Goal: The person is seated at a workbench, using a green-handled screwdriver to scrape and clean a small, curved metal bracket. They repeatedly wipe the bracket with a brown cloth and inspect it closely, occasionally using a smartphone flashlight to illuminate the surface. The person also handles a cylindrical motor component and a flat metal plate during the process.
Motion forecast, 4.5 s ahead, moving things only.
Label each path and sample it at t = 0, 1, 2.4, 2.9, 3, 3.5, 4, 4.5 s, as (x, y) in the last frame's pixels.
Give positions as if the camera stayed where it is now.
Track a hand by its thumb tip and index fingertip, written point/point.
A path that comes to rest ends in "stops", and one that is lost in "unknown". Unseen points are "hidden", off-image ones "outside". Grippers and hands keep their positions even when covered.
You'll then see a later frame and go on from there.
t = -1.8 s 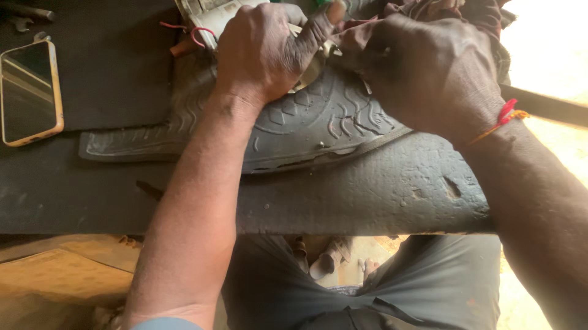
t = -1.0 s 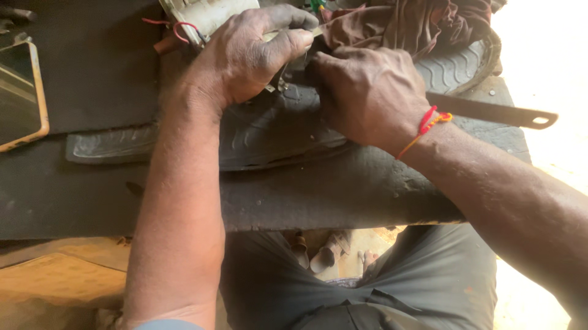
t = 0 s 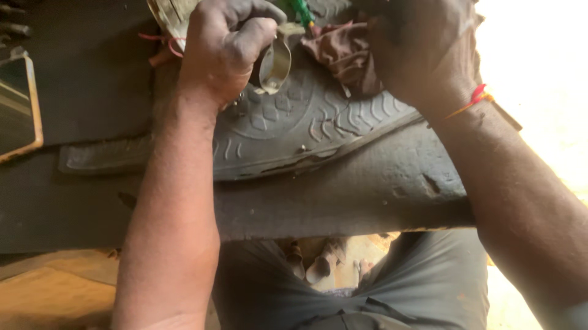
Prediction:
flat metal blade: (501, 112) (358, 117) stops
green-handled screwdriver: (306, 18) (306, 18) hidden (344, 44) (346, 45) (365, 59) (383, 55) (393, 48)
brown cloth: (363, 53) (365, 22) (439, 34) stops
left hand: (266, 27)/(280, 23) (286, 48)/(292, 35) (292, 49)/(284, 35) (295, 46)/(290, 20) (296, 46)/(291, 19) (296, 45)/(295, 20) (297, 45)/(294, 20) (290, 41)/(291, 15)
right hand: (382, 19)/(361, 6) (364, 26)/outside unknown

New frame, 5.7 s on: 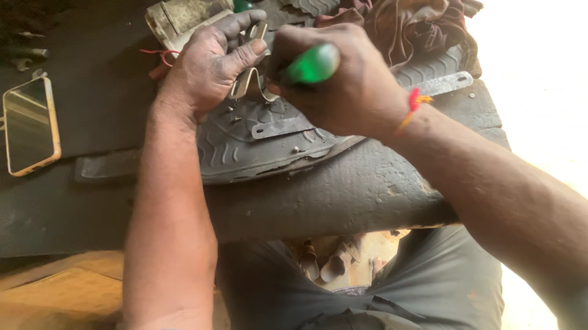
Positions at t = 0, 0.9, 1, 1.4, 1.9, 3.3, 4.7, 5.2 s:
green-handled screwdriver: (296, 72) (307, 20) (300, 19) (302, 16) (295, 23) (294, 46) (298, 32) (294, 44)
right hand: (273, 86)/(282, 71) (268, 48)/(286, 37) (270, 43)/(289, 32) (275, 35)/(293, 30) (268, 47)/(283, 40) (270, 70)/(286, 52) (272, 60)/(285, 45) (275, 68)/(288, 61)

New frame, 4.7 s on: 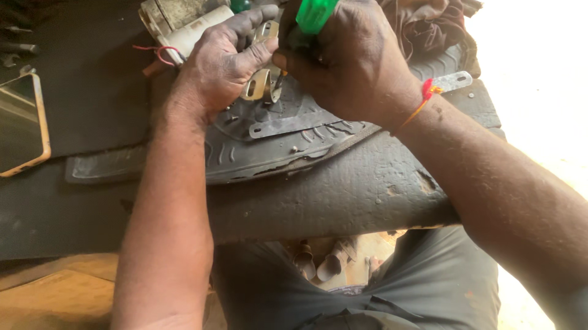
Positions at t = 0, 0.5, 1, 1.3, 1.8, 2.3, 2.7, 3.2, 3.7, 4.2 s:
green-handled screwdriver: (305, 29) (300, 42) (317, 26) (318, 35) (331, 25) (324, 26) (326, 19) (322, 22) (317, 30) (317, 28)
left hand: (275, 43)/(278, 17) (278, 45)/(279, 15) (285, 47)/(286, 18) (284, 50)/(286, 24) (283, 53)/(284, 16) (283, 55)/(283, 22) (287, 57)/(287, 26) (289, 57)/(291, 23) (282, 58)/(288, 25) (282, 55)/(287, 22)
right hand: (278, 58)/(292, 42) (280, 65)/(294, 59) (285, 55)/(301, 35) (291, 66)/(304, 46) (299, 49)/(311, 38) (296, 53)/(311, 41) (299, 46)/(310, 34) (302, 45)/(315, 30) (297, 47)/(306, 37) (289, 46)/(305, 32)

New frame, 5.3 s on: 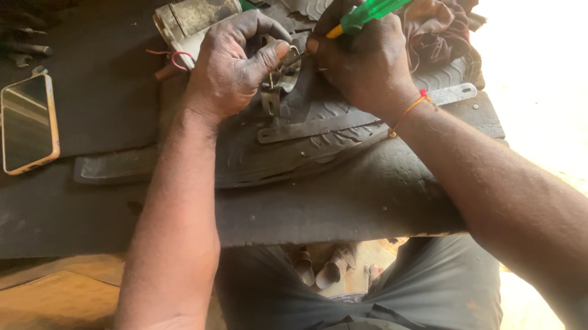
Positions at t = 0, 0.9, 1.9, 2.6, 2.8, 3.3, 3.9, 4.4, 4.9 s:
flat metal blade: (366, 116) (366, 116) (308, 138) (444, 108) (434, 111) (431, 109) (429, 101) (428, 108) (437, 104)
green-handled screwdriver: (345, 27) (335, 16) (331, 35) stops
left hand: (291, 46)/(286, 42) (287, 46)/(283, 38) (284, 40)/(272, 30) (279, 30)/(277, 44) (279, 28)/(274, 44) (282, 30)/(275, 43) stops
right hand: (312, 42)/(321, 37) (333, 2)/(333, 1) (310, 145)/(309, 123) (329, 75)/(309, 44) (322, 76)/(298, 56) (318, 75)/(304, 62) (311, 77)/(304, 64) (310, 77)/(299, 67) (319, 71)/(310, 60)

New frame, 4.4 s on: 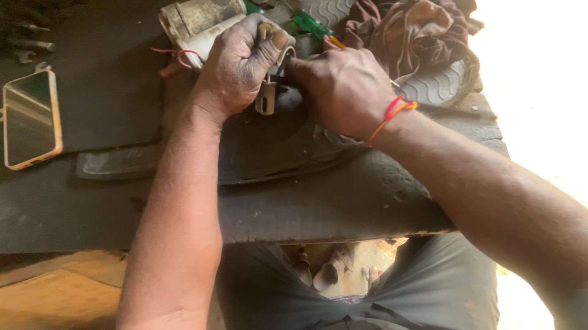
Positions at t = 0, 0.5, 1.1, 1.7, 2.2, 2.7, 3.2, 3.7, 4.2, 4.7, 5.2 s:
curved metal bracket: (274, 68) (276, 66) (275, 67) (275, 71) (273, 73) (275, 72) (274, 74) (279, 52) (279, 74) (277, 84) (279, 80)
flat metal blade: (424, 109) (432, 105) (446, 106) (450, 106) (452, 118) (446, 125) (428, 106) (429, 113) (477, 115) (441, 99) (460, 108)
left hand: (288, 35)/(278, 44) (287, 34)/(278, 41) (284, 27)/(279, 30) (292, 36)/(283, 30) (293, 37)/(285, 33) (293, 39)/(283, 43) (284, 27)/(284, 23) (294, 52)/outside (275, 53)/(291, 36) (287, 39)/(293, 44) (285, 43)/(279, 50)
right hand: (311, 79)/(300, 68) (319, 73)/(310, 62) (324, 73)/(298, 65) (318, 81)/(296, 73) (307, 91)/(291, 84) (310, 92)/(289, 79) (315, 82)/(281, 68) (313, 87)/(308, 77) (312, 70)/(308, 61) (312, 75)/(285, 67) (312, 77)/(304, 71)

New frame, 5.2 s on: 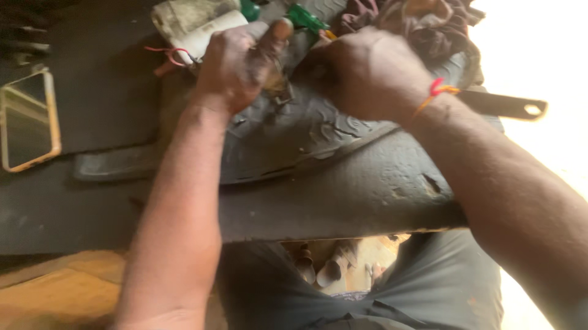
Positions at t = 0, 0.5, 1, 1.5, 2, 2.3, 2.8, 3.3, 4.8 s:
curved metal bracket: (276, 77) (279, 74) (281, 69) (277, 69) (279, 69) (280, 70) (280, 71) (279, 65) (279, 63)
flat metal blade: (461, 101) (476, 99) (483, 139) (328, 79) (330, 71) (319, 74) (313, 72) (318, 74) (323, 71)
left hand: (280, 39)/(275, 47) (282, 20)/(280, 43) (259, 4)/(285, 25) (256, 9)/(280, 13) (259, 9)/(282, 13) (261, 10)/(284, 15) (261, 10)/(283, 13) (255, 7)/(275, 17) (257, 14)/(277, 15)
right hand: (309, 73)/(301, 67) (320, 62)/(318, 29) (316, 91)/(305, 60) (323, 88)/(308, 64) (328, 81)/(314, 57) (318, 84)/(302, 57) (313, 82)/(299, 56) (315, 81)/(302, 55) (318, 78)/(304, 53)

